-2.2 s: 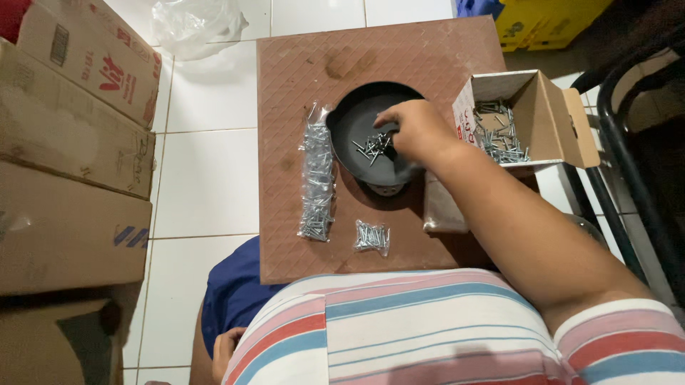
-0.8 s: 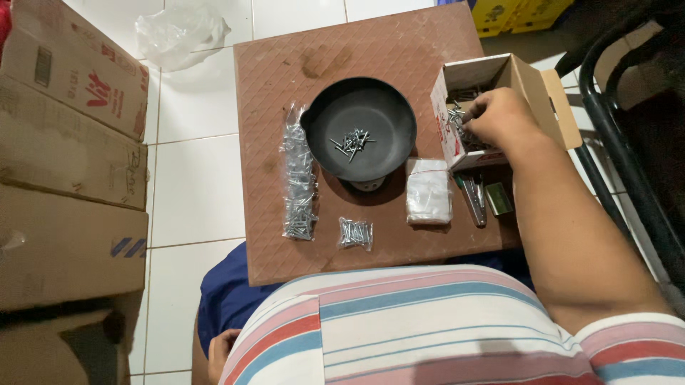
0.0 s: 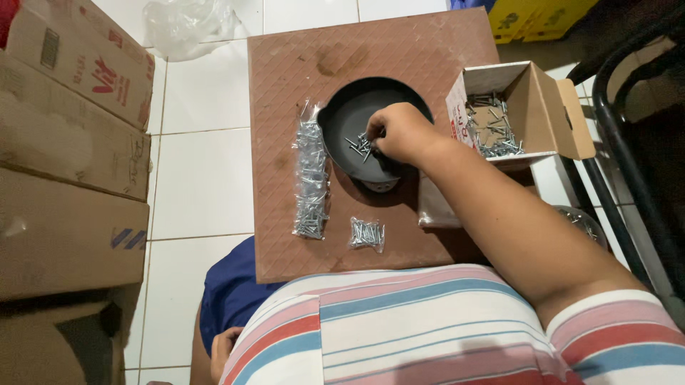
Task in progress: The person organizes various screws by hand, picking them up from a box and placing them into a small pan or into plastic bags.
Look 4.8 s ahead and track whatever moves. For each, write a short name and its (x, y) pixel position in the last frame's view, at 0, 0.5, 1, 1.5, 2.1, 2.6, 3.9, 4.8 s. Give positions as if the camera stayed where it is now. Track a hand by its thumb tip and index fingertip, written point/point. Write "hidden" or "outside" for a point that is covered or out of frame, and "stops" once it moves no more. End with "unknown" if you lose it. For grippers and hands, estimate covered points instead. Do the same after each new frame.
pinch of silver screws: hidden hidden (477, 107) (436, 118) (416, 141) (401, 159) stops
right hand: (380, 142)/(369, 141) (388, 127)/(379, 122) (480, 109)/(482, 98) (440, 118)/(435, 110) (405, 140)/(368, 120) (447, 109)/(427, 93) (457, 203)/(455, 204) (454, 194)/(447, 187)

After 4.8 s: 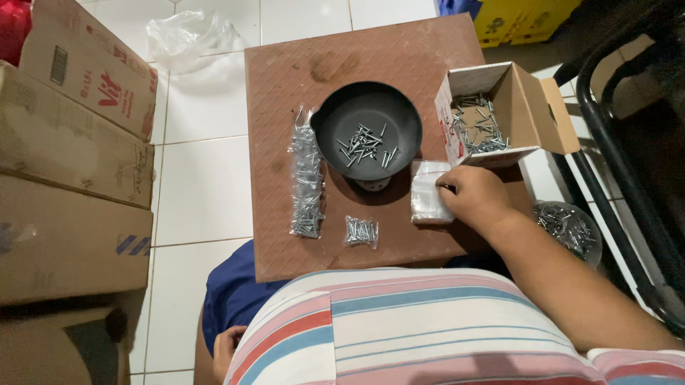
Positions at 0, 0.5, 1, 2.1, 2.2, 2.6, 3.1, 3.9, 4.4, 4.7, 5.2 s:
small clear plastic bag: (430, 192) (434, 190) (386, 195) (401, 219) (400, 217) (398, 224) (401, 224) (402, 221) (394, 224) (401, 210) (384, 227)
left hand: (252, 343)/(246, 331) (251, 342)/(247, 323) (349, 211)/(353, 197) (394, 219)/(390, 224) (391, 220)/(389, 221) (398, 228)/(381, 230) (394, 232)/(380, 227) (397, 227)/(385, 211) (402, 242)/(395, 209) (370, 240)/(364, 235) (390, 233)/(398, 210)
right hand: (443, 190)/(438, 184) (453, 175)/(452, 178) (405, 200)/(402, 192) (405, 203)/(402, 203) (410, 198)/(408, 191) (408, 223)/(406, 210) (414, 229)/(411, 211) (415, 223)/(418, 203) (409, 220)/(397, 213) (427, 211)/(415, 201) (400, 242)/(406, 246)

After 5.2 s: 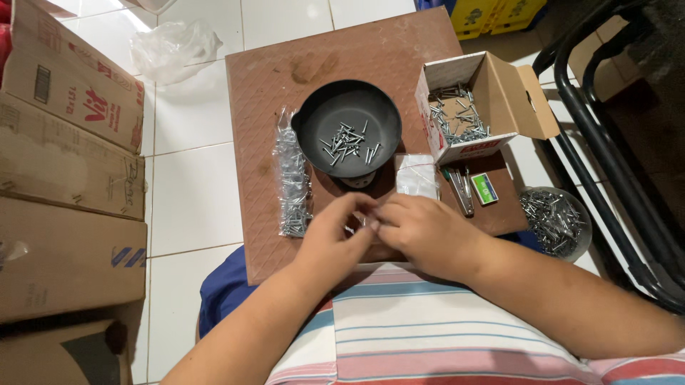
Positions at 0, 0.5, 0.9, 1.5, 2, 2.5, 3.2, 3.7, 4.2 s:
small clear plastic bag: (364, 220) (330, 149) (326, 142) (334, 148) (344, 149) (348, 151) (331, 150) (342, 149) (319, 142)
pinch of silver screws: hidden hidden hidden (352, 147) (352, 128) (344, 138) hidden hidden hidden
left hand: (371, 226)/(377, 203) (315, 135)/(321, 136) (307, 132)/(315, 128) (320, 140)/(325, 134) (333, 143)/(337, 134) (338, 144)/(342, 131) (315, 144)/(325, 128) (329, 140)/(332, 124) (300, 136)/(307, 113)
right hand: (380, 234)/(387, 238) (330, 135)/(340, 146) (341, 151)/(330, 120) (357, 147)/(348, 140) (357, 133)/(351, 120) (359, 137)/(342, 135) (369, 129)/(362, 125) (345, 130)/(330, 124) (354, 154)/(349, 133)

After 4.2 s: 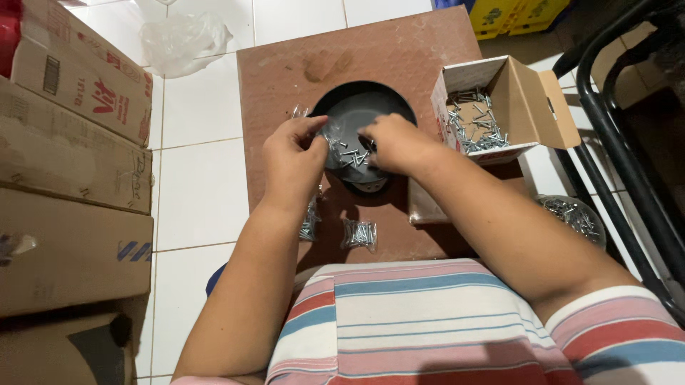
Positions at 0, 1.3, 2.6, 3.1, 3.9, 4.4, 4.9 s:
small clear plastic bag: (335, 148) (353, 155) (349, 151) (349, 152) (350, 152) (353, 153) (343, 149)
left hand: (316, 140)/(324, 117) (343, 151)/(347, 133) (340, 153)/(344, 131) (333, 156)/(339, 130) (335, 154)/(340, 130) (341, 152)/(344, 129) (330, 149)/(333, 125)
right hand: (369, 159)/(364, 137) (366, 137)/(349, 129) (380, 136)/(368, 128) (385, 162)/(380, 147) (383, 146)/(373, 135) (360, 135)/(354, 123) (373, 120)/(362, 117)

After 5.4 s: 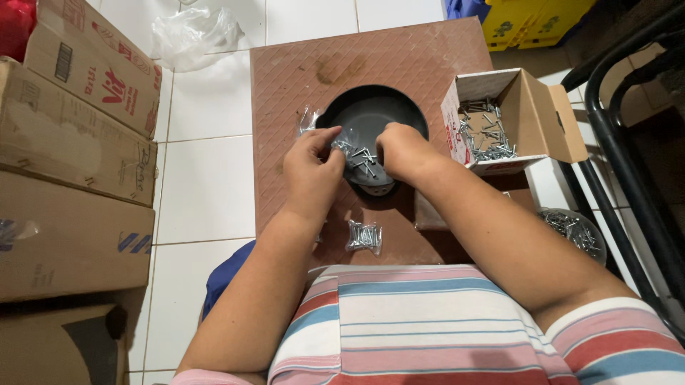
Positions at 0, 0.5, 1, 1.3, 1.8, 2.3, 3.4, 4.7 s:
small clear plastic bag: (350, 152) (351, 155) (362, 155) (364, 155) (344, 146) (341, 143) (361, 154) (344, 151)
left hand: (335, 151)/(340, 126) (338, 155)/(343, 131) (352, 151)/(356, 129) (354, 150)/(355, 128) (331, 144)/(333, 119) (329, 146)/(331, 123) (352, 152)/(355, 129) (332, 150)/(335, 126)
right hand: (385, 165)/(383, 160) (383, 160)/(378, 154) (358, 130)/(355, 123) (366, 137)/(355, 130) (375, 121)/(368, 112) (374, 163)/(368, 155) (373, 137)/(363, 128) (377, 167)/(374, 162)

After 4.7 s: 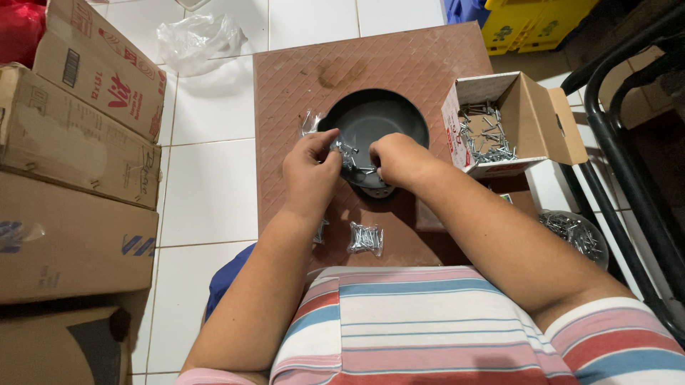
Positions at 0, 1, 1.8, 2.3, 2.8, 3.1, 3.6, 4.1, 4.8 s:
small clear plastic bag: (346, 154) (363, 154) (347, 152) (355, 154) (360, 156) (346, 140) (339, 141) (344, 145) (364, 155)
left hand: (334, 153)/(337, 129) (353, 155)/(355, 130) (335, 152)/(335, 126) (347, 156)/(348, 131) (353, 155)/(355, 131) (332, 144)/(332, 116) (327, 146)/(326, 118) (333, 150)/(333, 123) (356, 153)/(356, 129)
right hand: (379, 170)/(376, 165) (377, 133)/(372, 126) (387, 166)/(384, 158) (369, 133)/(368, 127) (364, 144)/(358, 136) (370, 140)/(362, 129) (368, 164)/(360, 161) (373, 164)/(372, 160) (366, 131)/(364, 126)

